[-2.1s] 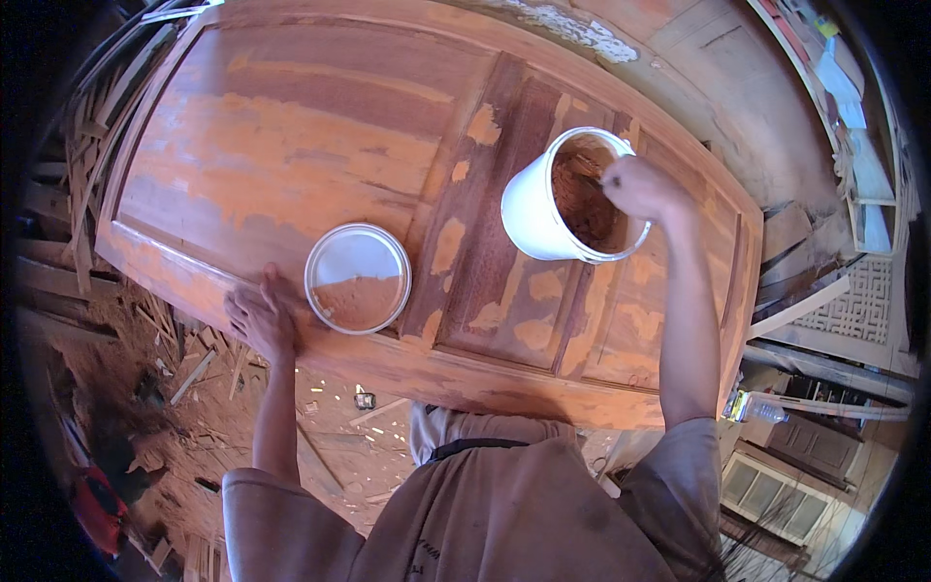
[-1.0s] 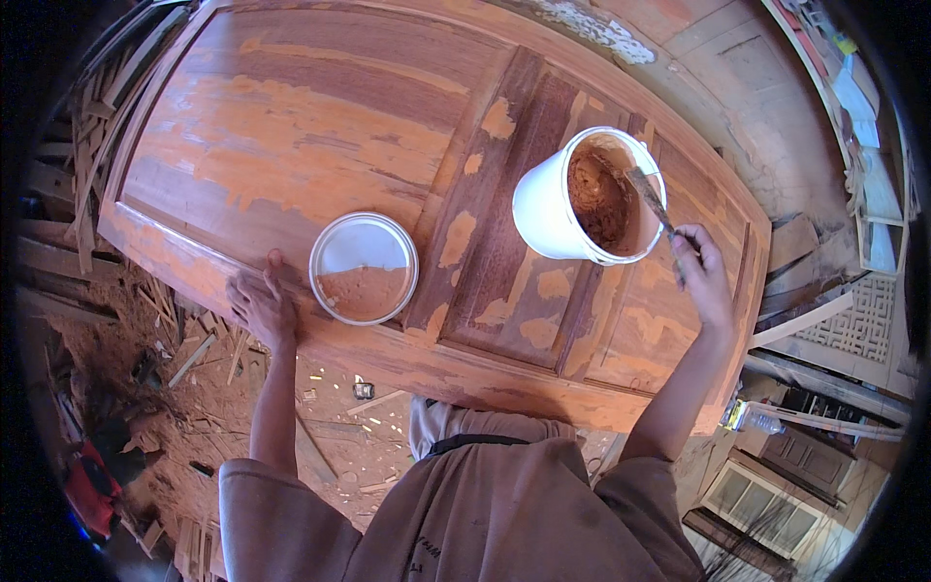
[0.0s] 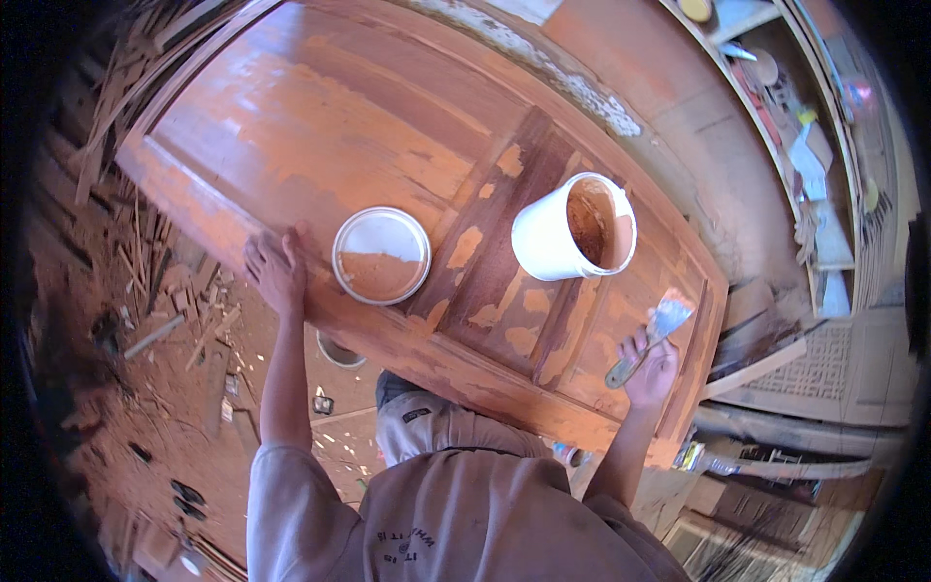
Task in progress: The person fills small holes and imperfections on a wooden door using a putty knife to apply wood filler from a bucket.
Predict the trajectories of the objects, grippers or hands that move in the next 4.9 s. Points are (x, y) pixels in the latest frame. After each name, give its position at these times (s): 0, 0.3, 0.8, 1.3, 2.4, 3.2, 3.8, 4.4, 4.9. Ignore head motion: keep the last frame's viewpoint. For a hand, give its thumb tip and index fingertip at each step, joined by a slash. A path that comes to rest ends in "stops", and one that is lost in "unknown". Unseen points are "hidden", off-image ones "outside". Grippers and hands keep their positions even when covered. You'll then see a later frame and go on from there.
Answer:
metal putty knife with worn handle: (647, 340) (603, 354) (540, 341) (536, 337) (553, 315) (546, 350) (533, 354) (537, 341) (548, 324)
left hand: (286, 239)/(257, 238) (269, 334)/(254, 332) (413, 539)/(429, 528) (445, 522)/(447, 507) (437, 531)/(441, 514) (435, 530)/(439, 514) (442, 527)/(447, 512) (441, 523)/(446, 508) (451, 528)/(458, 513)
right hand: (665, 336)/(653, 319) (601, 339)/(596, 348) (536, 350)/(545, 332) (530, 350)/(536, 329) (543, 320)/(549, 302) (554, 351)/(534, 342) (546, 355)/(524, 350) (538, 345)/(525, 339) (559, 330)/(553, 319)

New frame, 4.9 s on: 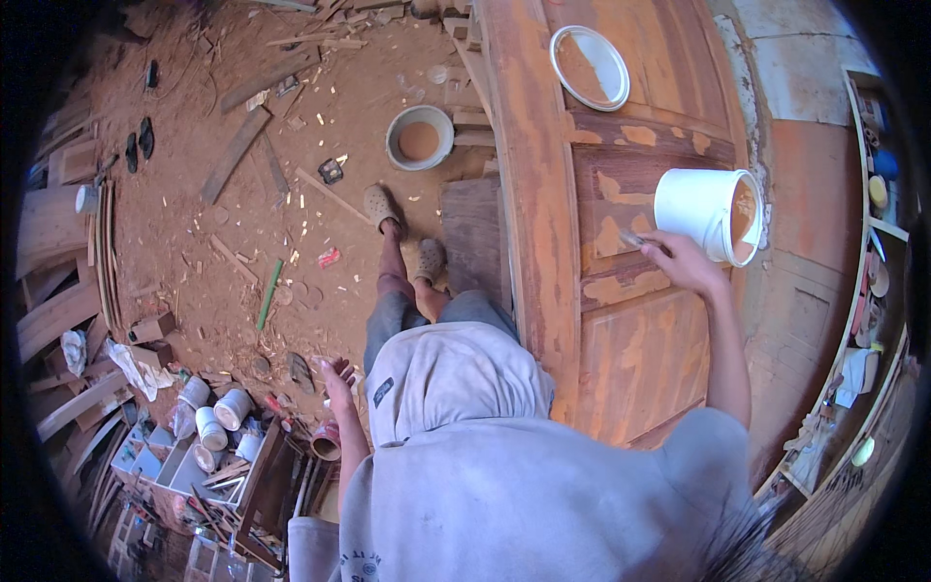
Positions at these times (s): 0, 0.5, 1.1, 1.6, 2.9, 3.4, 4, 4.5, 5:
metal putty knife with worn handle: (644, 243) (579, 317) (562, 281) (555, 263) (581, 315) (585, 305) (594, 309) (582, 312) (581, 304)
left hand: (320, 363)/(338, 359) (317, 308)/(334, 308) (377, 69)/(374, 88) (472, 12)/(439, 30) (489, 10)/(457, 30) (491, 5)/(467, 29) (483, 7)/(463, 32) (482, 6)/(470, 32) (482, 5)/(463, 26)
right hand: (651, 253)/(649, 245) (598, 299)/(583, 307) (556, 278)/(574, 281) (547, 259)/(569, 275) (602, 302)/(589, 294) (589, 307)/(600, 296) (592, 304)/(599, 309) (581, 302)/(586, 314) (580, 295)/(584, 304)

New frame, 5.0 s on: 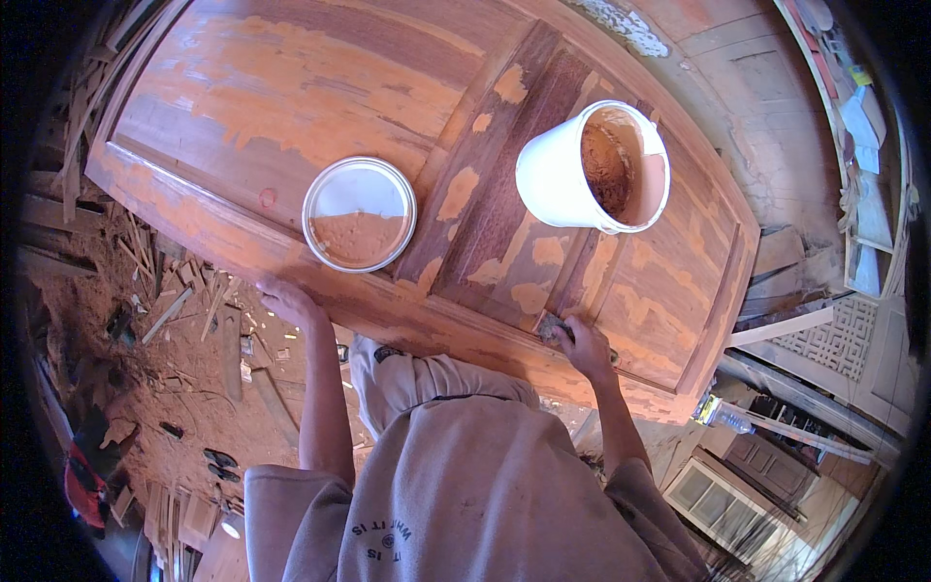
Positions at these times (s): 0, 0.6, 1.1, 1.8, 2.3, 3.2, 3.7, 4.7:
metal putty knife with worn handle: (564, 335) (556, 367) (523, 359) (523, 347) (539, 338) (551, 356) (580, 359) (653, 280)
white bucket of wood filler: (594, 167) (594, 167) (594, 167) (594, 167) (594, 167) (598, 163) (599, 167) (613, 167)
left hand: (257, 281)/(271, 280) (260, 279)/(277, 277) (258, 277)/(264, 284) (264, 272)/(262, 282) (271, 270)/(270, 286) (542, 136)/(527, 135) (518, 129)/(505, 136) (621, 310)/(625, 276)
right hand: (557, 332)/(568, 330) (551, 361)/(564, 337) (521, 359)/(533, 343) (519, 348)/(536, 334) (535, 333)/(551, 320) (558, 348)/(562, 346) (596, 357)/(583, 348) (646, 290)/(661, 274)

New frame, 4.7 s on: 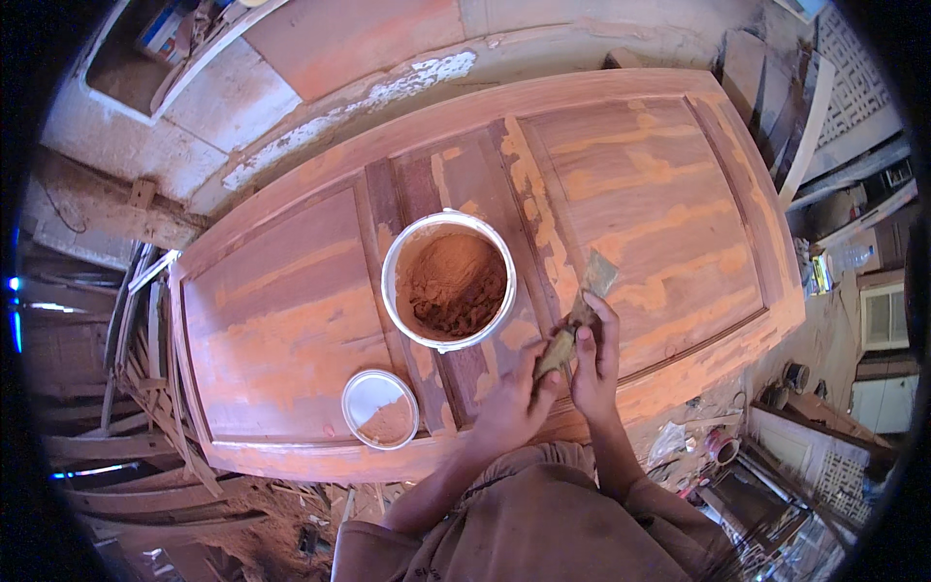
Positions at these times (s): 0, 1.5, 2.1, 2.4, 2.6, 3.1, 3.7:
metal putty knife with worn handle: (576, 316) (613, 246) (536, 215) (589, 210) (604, 221) (588, 226) (560, 221)
white bucket of wood filler: (448, 281) (448, 281) (495, 379) (506, 372) stops
left hand: (554, 375)/(542, 341) (431, 419)/(441, 418) (451, 377)/(447, 350) (379, 393)/(394, 374) (358, 383)/(364, 373) (345, 360)/(339, 353) (319, 312)/(298, 314)
right hand: (577, 329)/(588, 295) (601, 243)/(593, 238) (531, 215)/(534, 213) (573, 208)/(566, 208) (597, 213)/(588, 215) (573, 223)/(573, 222) (544, 223)/(544, 222)

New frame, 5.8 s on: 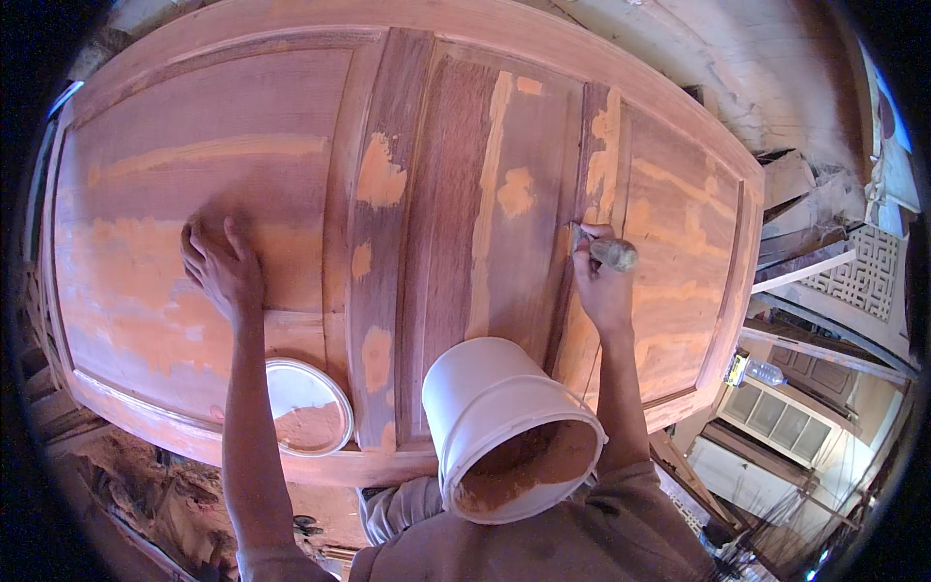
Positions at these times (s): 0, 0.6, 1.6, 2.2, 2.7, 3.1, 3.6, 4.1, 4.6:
metal putty knife with worn handle: (601, 247) (613, 249) (605, 263) (628, 251) (613, 251) (542, 242) (644, 235) (623, 242) (617, 240)
right hand: (581, 248)/(584, 231) (591, 245)/(584, 232) (583, 255)/(582, 243) (622, 244)/(608, 232) (593, 246)/(589, 237) (540, 254)/(558, 228) (621, 230)/(611, 219) (602, 239)/(600, 226) (591, 239)/(590, 228)

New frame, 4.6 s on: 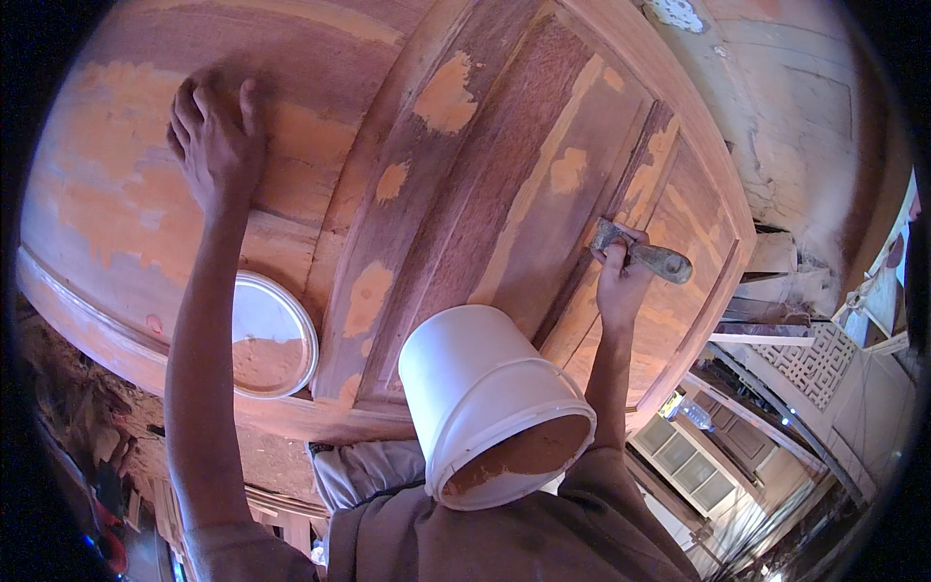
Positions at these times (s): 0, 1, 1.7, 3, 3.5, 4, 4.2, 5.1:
metal putty knife with worn handle: (637, 252) (636, 266) (630, 267) (601, 339) (576, 321) (572, 302) (595, 306) (623, 401)
left hand: (253, 82)/(205, 71) (254, 81)/(207, 68) (251, 85)/(206, 75) (240, 232)/(233, 184) (276, 398)/(285, 350) (277, 416)/(283, 371) (271, 417)/(281, 372) (315, 455)/(328, 394)
right hand: (614, 242)/(615, 231) (621, 256)/(618, 244) (615, 252)/(611, 238) (591, 330)/(589, 316) (567, 325)/(555, 323) (565, 301)/(553, 301) (591, 302)/(576, 295) (629, 399)/(611, 381)

